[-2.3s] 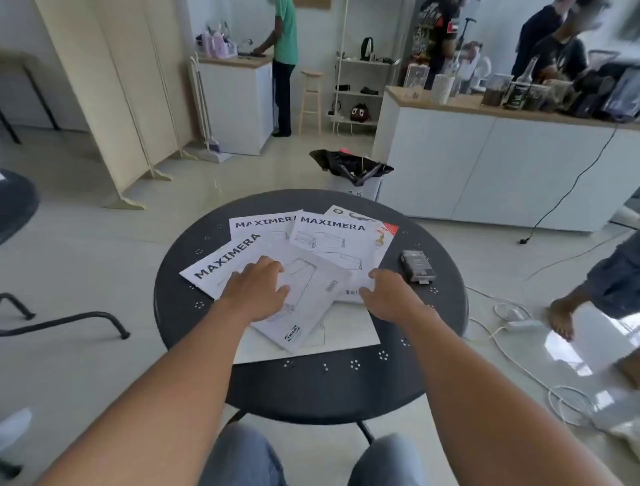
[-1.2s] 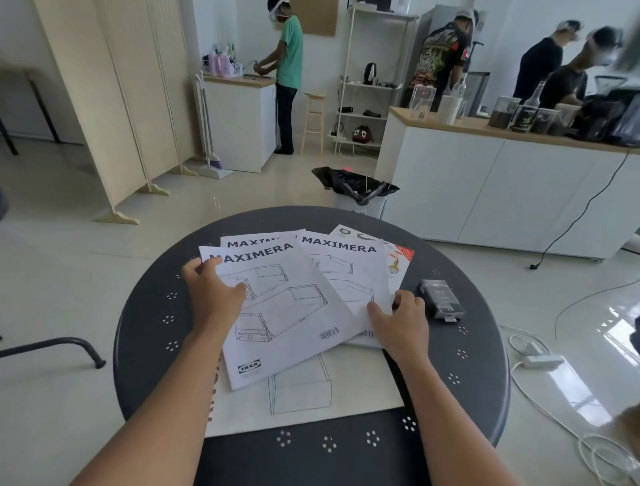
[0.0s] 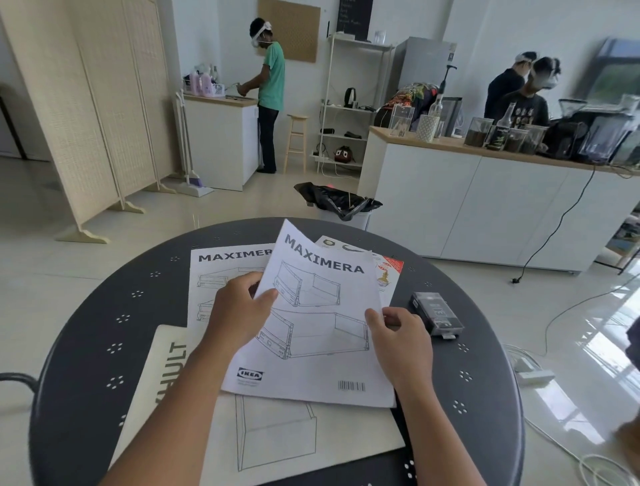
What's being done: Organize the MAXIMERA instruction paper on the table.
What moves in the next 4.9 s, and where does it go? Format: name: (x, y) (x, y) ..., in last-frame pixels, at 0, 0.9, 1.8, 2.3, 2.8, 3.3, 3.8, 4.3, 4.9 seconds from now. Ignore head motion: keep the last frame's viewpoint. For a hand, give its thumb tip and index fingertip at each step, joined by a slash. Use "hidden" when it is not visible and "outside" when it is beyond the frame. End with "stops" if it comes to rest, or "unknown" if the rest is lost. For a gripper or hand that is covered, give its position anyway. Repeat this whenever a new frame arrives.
white MAXIMERA manual: (312, 323) (320, 282) (305, 222) (298, 227) (303, 268) (308, 291) (309, 293) (309, 291) (318, 279)
white MAXIMERA manual: (222, 281) (222, 281) (222, 281) (222, 281) (222, 281) (222, 281) (230, 290) (249, 281) (257, 249)
left hand: (275, 289)/(278, 281) (280, 270)/(274, 264) (247, 243)/(247, 235) (249, 248)/(245, 230) (259, 265)/(262, 259) (249, 272)/(251, 270) (229, 291)/(180, 273) (248, 295)/(262, 273) (241, 267)/(262, 249)
right hand: (372, 309)/(376, 310) (375, 288)/(365, 287) (357, 257)/(351, 243) (354, 259)/(343, 249) (356, 272)/(344, 269) (357, 287)/(344, 279) (358, 290)/(345, 283) (359, 288)/(346, 277) (363, 286)/(355, 267)

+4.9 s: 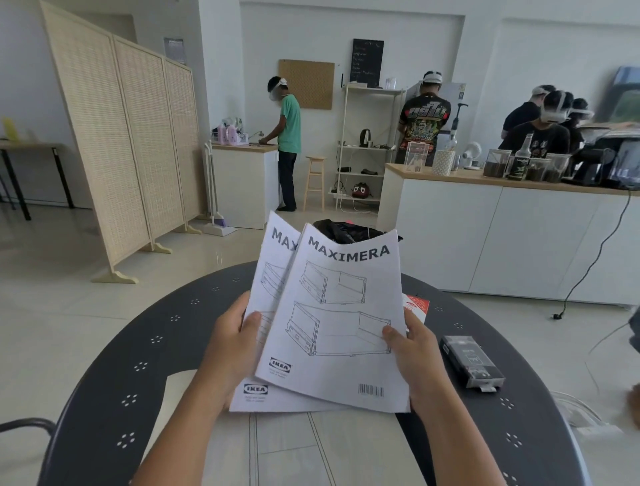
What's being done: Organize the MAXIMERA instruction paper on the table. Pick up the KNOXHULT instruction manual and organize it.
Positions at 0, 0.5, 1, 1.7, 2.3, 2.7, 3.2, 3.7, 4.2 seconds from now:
white MAXIMERA manual: (338, 323) (357, 320) (376, 316) hidden hidden hidden hidden hidden hidden
white MAXIMERA manual: (270, 306) (204, 251) (274, 289) (324, 293) (328, 275) (330, 269) (321, 280) (340, 306) (366, 406)
cream KNOXHULT manual: (285, 446) (285, 446) (285, 446) (285, 446) (285, 446) (285, 446) (285, 446) (285, 446) (261, 477)
left hand: (259, 312)/(280, 293) (188, 294)/(188, 265) (230, 301)/(244, 279) (259, 293)/(258, 268) (272, 297)/(274, 281) (286, 303)/(277, 278) (283, 301)/(271, 283) (275, 326)/(271, 311) (225, 441)/(177, 391)
right hand: (387, 330)/(377, 309) (398, 329)/(389, 307) (396, 325)/(390, 302) (412, 288)/(376, 293) (378, 300)/(372, 304) (367, 309)/(366, 301) (363, 312)/(359, 308) (371, 319)/(369, 313) (392, 362)/(389, 355)

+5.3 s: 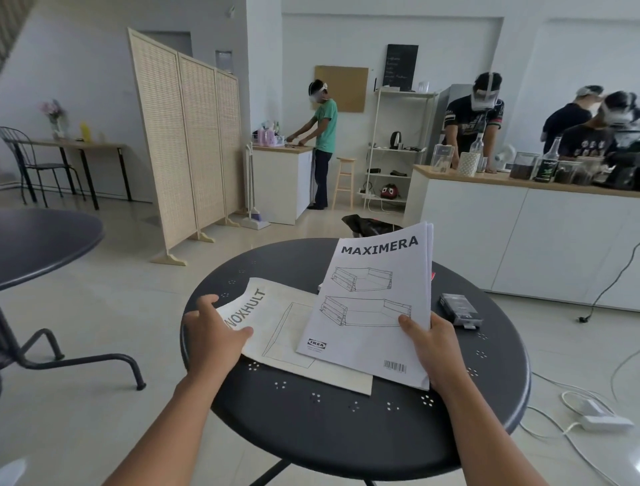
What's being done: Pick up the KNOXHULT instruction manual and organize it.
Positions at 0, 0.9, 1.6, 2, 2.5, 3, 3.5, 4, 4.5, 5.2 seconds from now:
white MAXIMERA manual: (372, 304) (370, 303) (375, 301) (382, 302) (399, 297) (386, 279) (407, 276) (412, 268) (431, 260) hidden
cream KNOXHULT manual: (285, 336) (286, 317) (248, 287) (226, 289) (301, 306) (325, 344) (345, 319) (356, 320) (361, 288) (356, 260)
left hand: (257, 330)/(216, 301) (293, 327)/(292, 305) (236, 294)/(231, 281) (208, 298)/(201, 288) (253, 297)/(267, 284) (281, 311)/(293, 297) (305, 285)/(314, 273) (324, 283)/(327, 277) (331, 290)/(329, 274) (315, 272)/(314, 267)
right hand: (401, 317)/(399, 311) (402, 317)/(399, 312) (405, 316)/(401, 310) (411, 315)/(406, 311) (413, 313)/(406, 310) (403, 312)/(394, 317) (407, 305)/(390, 317) (393, 317)/(394, 311) (396, 313)/(396, 300) (382, 285)/(382, 284)

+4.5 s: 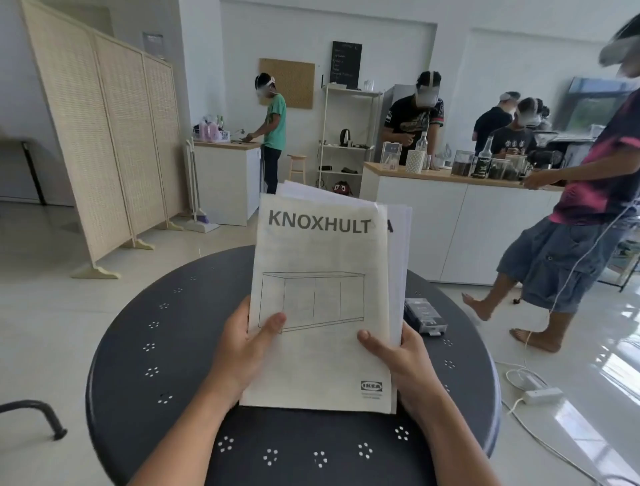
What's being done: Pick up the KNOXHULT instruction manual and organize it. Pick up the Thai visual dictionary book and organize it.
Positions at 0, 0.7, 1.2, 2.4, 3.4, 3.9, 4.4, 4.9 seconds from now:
cream KNOXHULT manual: (320, 304) (312, 273) (314, 272) (256, 306) (257, 309) (251, 303) (241, 299) (250, 300)
Thai visual dictionary book: hidden hidden hidden (344, 290) (342, 287) (345, 270) (372, 246) (327, 248)
left hand: (285, 314)/(282, 293) (265, 294)/(263, 287) (270, 303)/(267, 291) (204, 317)/(204, 310) (207, 316)/(209, 305) (202, 315)/(205, 305) (189, 315)/(187, 300) (195, 313)/(201, 302)
right hand: (362, 334)/(361, 317) (345, 303)/(345, 301) (342, 313)/(344, 306) (354, 306)/(378, 305) (350, 307)/(363, 293) (351, 293)/(368, 274) (379, 278)/(394, 262) (350, 281)/(357, 259)

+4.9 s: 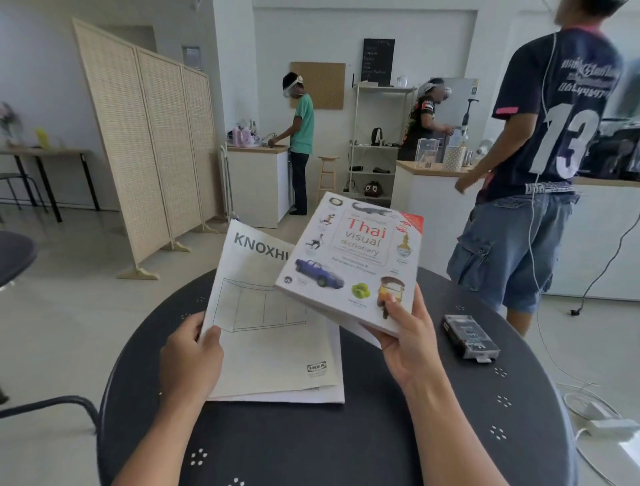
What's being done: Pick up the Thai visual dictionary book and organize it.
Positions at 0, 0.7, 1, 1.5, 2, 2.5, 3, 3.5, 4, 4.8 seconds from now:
cream KNOXHULT manual: (270, 316) (285, 253) (292, 222) (306, 163) (307, 180) (299, 180) hidden hidden hidden hidden
Thai visual dictionary book: (355, 259) (275, 317) (292, 305) (300, 273) (308, 282) (303, 283) (302, 317) (295, 329) (288, 325) (257, 303)
left hand: (212, 329)/(219, 316) (240, 323)/(230, 317) (257, 321)/(244, 299) (262, 311)/(250, 284) (261, 313)/(255, 297) (251, 318)/(244, 301) (248, 326)/(257, 320) (248, 328)/(241, 342) (272, 386)/(242, 325) (243, 350)/(207, 302)
right hand: (382, 297)/(390, 272) (326, 326)/(317, 308) (330, 311)/(360, 298) (354, 302)/(364, 281) (352, 301)/(351, 290) (343, 304)/(348, 293) (348, 314)/(344, 323) (330, 336)/(330, 332) (321, 337)/(329, 328) (272, 317)/(303, 299)

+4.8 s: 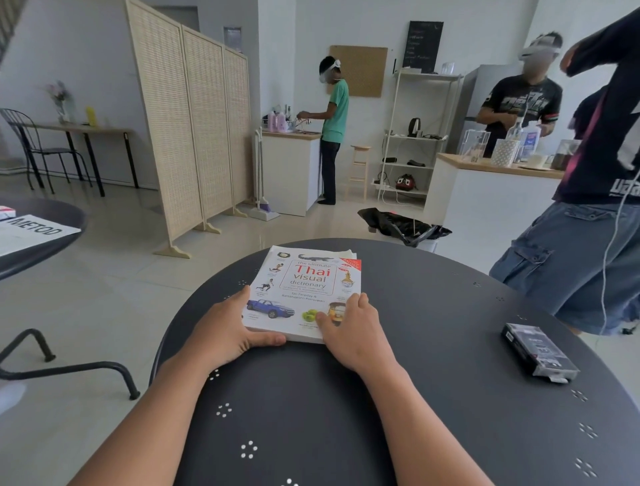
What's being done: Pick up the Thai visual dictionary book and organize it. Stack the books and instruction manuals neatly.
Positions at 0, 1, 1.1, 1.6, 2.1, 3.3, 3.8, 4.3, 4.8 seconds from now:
small dark plastic box: (539, 352) (539, 352) (539, 352) (535, 346) (451, 323) (414, 311) stops
left hand: (291, 341)/(253, 286) (316, 348)/(296, 307) (329, 363)/(318, 325) (377, 407)/(373, 385) (352, 374)/(352, 366) (298, 338)/(270, 311) (294, 336)/(270, 313) (301, 333)/(272, 313) (296, 339)/(273, 312)
right hand: (320, 309)/(350, 292) (370, 319)/(369, 334) (399, 326)/(392, 333) (487, 366)/(513, 360) (455, 356)/(439, 334) (343, 337)/(349, 313) (350, 344)/(352, 316) (344, 339)/(351, 321) (345, 341)/(348, 317)

